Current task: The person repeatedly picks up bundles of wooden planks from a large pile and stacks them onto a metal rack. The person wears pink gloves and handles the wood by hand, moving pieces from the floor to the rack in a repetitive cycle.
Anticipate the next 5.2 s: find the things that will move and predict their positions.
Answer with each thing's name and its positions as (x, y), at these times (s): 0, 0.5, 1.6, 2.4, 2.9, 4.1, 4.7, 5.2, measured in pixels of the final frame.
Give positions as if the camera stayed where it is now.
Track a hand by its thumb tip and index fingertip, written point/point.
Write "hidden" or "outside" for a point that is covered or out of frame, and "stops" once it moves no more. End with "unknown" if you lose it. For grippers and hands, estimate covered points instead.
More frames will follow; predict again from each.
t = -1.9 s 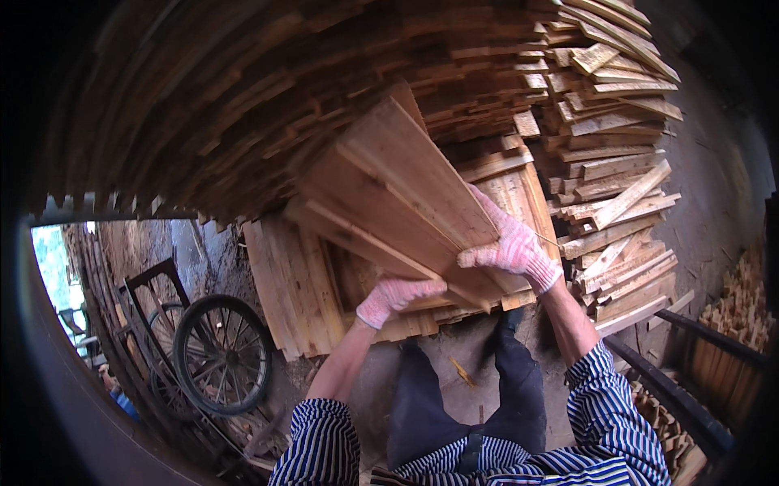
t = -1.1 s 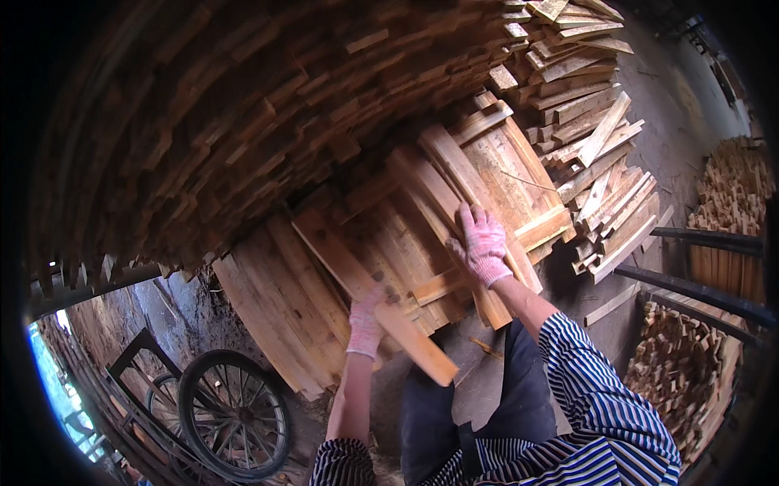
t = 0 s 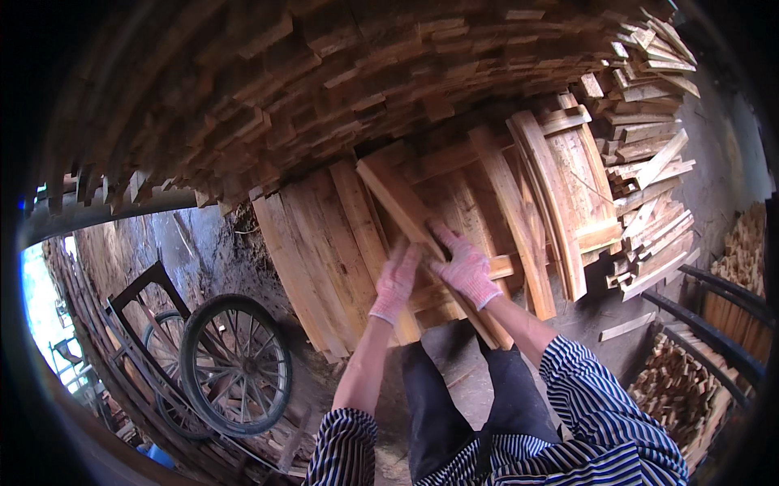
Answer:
bundle of wooden planks: (428, 243) (416, 229) (491, 205) (539, 199) (435, 235) (415, 227) (405, 230) hidden
bundle of wooden planks: (655, 231) (655, 231) (655, 231) (655, 231) (655, 231) (655, 231) (655, 231) (673, 246)
left hand: (388, 253)/(402, 239) (284, 253)/(291, 255) (386, 245)/(350, 202) (394, 249)/(359, 204) (401, 253)/(367, 211) (386, 253)/(362, 218) (361, 244)/(354, 230) (616, 266)/(622, 236)
right hand: (429, 260)/(435, 219) (414, 220)/(426, 199) (502, 202)/(496, 183) (544, 192)/(556, 180) (421, 212)/(430, 186) (430, 207)/(436, 179) (573, 288)/(589, 278) (657, 243)/(671, 266)

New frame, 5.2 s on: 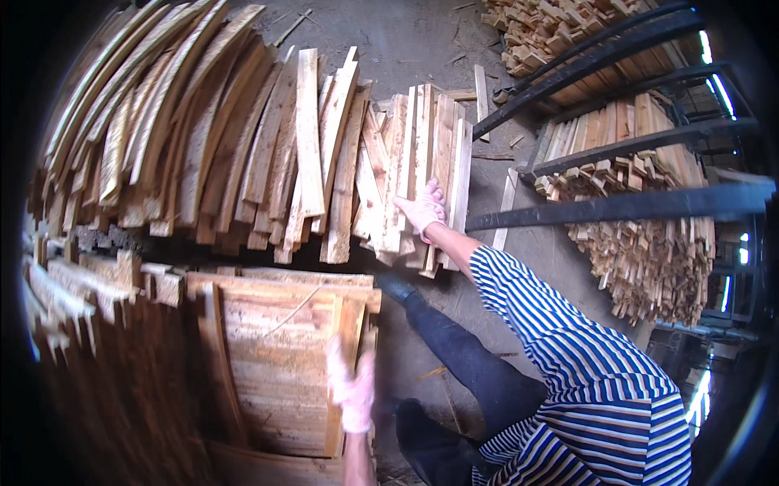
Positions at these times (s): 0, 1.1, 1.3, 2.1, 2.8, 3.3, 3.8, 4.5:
bundle of wooden planks: (414, 164) (422, 204) (424, 209) (229, 357) (303, 429) (313, 471) (293, 430) (293, 426)
left hand: (371, 357)/(337, 337) (453, 272)/(439, 274) (467, 286)/(440, 284) (276, 399)/(254, 359) (292, 453)/(289, 430) outside/(287, 473) (289, 449)/(277, 446) (298, 453)/(273, 456)
right hand: (394, 201)/(438, 179) (435, 230)/(429, 230) (440, 231)/(424, 240) (282, 379)/(245, 328) (315, 438)/(276, 401) (285, 468)/(260, 453) (293, 459)/(265, 433) (303, 420)/(285, 382)

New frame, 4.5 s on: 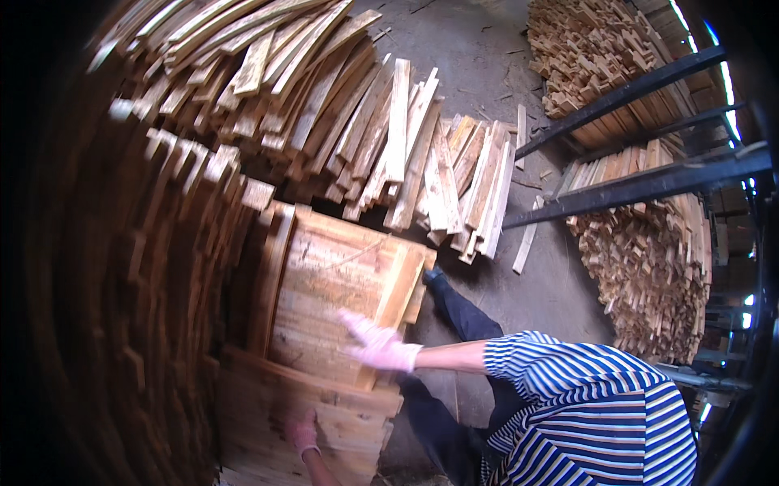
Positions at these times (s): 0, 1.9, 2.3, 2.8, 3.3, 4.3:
bundle of wooden planks: (404, 128) (471, 182) (461, 149) (336, 243) (245, 338) (314, 384)
left hand: (309, 410)/(279, 412) (487, 232)/(467, 240) (505, 221)/(475, 212) (365, 340)/(320, 297) (291, 363)/(288, 344) (293, 390)/(304, 373)
right hand: (346, 352)/(339, 310) (470, 220)/(456, 226) (463, 237)/(452, 213) (351, 321)/(322, 262) (339, 365)/(312, 314) (336, 409)/(310, 371)

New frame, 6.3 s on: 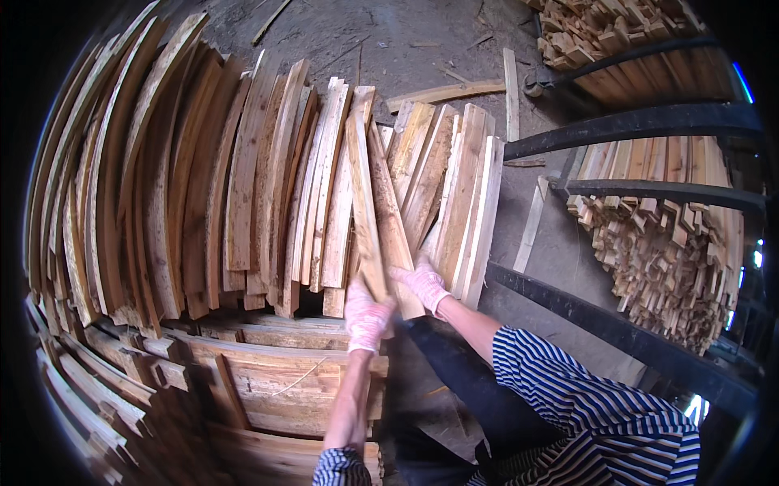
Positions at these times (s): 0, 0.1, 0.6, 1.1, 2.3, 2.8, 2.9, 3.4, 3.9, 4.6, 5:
bundle of wooden planks: (381, 213) (366, 215) (388, 269) (413, 398) outside (316, 480) outside (279, 464) (292, 443) (280, 443) (280, 443)
left hand: (378, 294)/(349, 271) (391, 292)/(359, 279) (421, 339)/(418, 329) (455, 452)/(407, 420) outside outside/(301, 472) outside/(299, 470) (280, 465)/(270, 450) (310, 447)/(276, 451) (414, 331)/(399, 314) (448, 246)/(419, 236)
right hand: (388, 269)/(424, 251) (382, 272)/(402, 256) (427, 280)/(405, 290) (434, 421)/(415, 397) (293, 473)/(255, 450) (324, 463)/(300, 441) (309, 458)/(285, 439) (316, 481)/(285, 448) (287, 436)/(271, 400) (436, 287)/(471, 248) (451, 225)/(492, 220)

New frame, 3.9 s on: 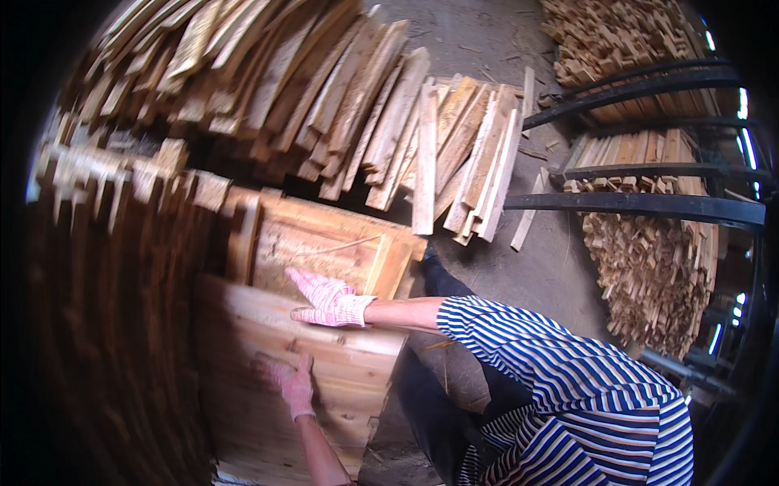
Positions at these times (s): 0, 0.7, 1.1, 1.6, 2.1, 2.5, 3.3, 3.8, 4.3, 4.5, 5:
bundle of wooden planks: (491, 170) (480, 159) (482, 168) (481, 197) (425, 135) (260, 315) (327, 357) (322, 343) (325, 354) (327, 352) (317, 306)
left hand: (307, 355)/(262, 358) (459, 212)/(444, 204) (479, 181)/(454, 174) (507, 219)/(479, 208) (497, 238)/(406, 204) (351, 440)/(233, 406) (321, 389)/(318, 381) (303, 376)/(306, 372) (304, 381)/(298, 346) (312, 372)/(310, 347) (287, 354)/(305, 332)
right hand: (301, 308)/(299, 262) (470, 201)/(498, 180) (484, 166)/(512, 176) (495, 214)/(484, 213) (451, 271)/(429, 222) (324, 420)/(273, 356) (319, 302)/(312, 254) (306, 292)/(306, 260) (305, 348)/(294, 299) (319, 365)/(299, 309) (307, 279)/(292, 239)

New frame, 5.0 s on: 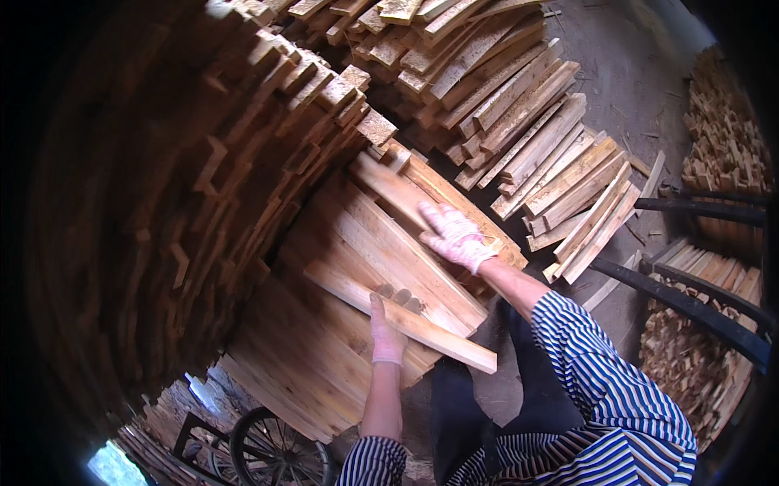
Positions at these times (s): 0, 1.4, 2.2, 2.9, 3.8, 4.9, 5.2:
bundle of wooden planks: (411, 270) (402, 244) stops
bundle of wooden planks: (596, 222) (599, 225) (615, 223) (462, 247) (443, 209) stops
pair of wooden planks: hidden hidden hidden (603, 222) (603, 222) (598, 227) (558, 229)
left hand: (369, 293)/(390, 285) (531, 303)/(525, 276) (580, 272)/(575, 264) (436, 270)/(447, 262) (498, 288)/(443, 252) (484, 294)/(427, 255) (533, 248)/(511, 235)
right hand: (424, 241)/(426, 204) (567, 241)/(592, 240) (594, 239)/(612, 235) (501, 281)/(499, 248) (458, 209)/(451, 182) (590, 233)/(596, 234) (568, 281)/(552, 246)

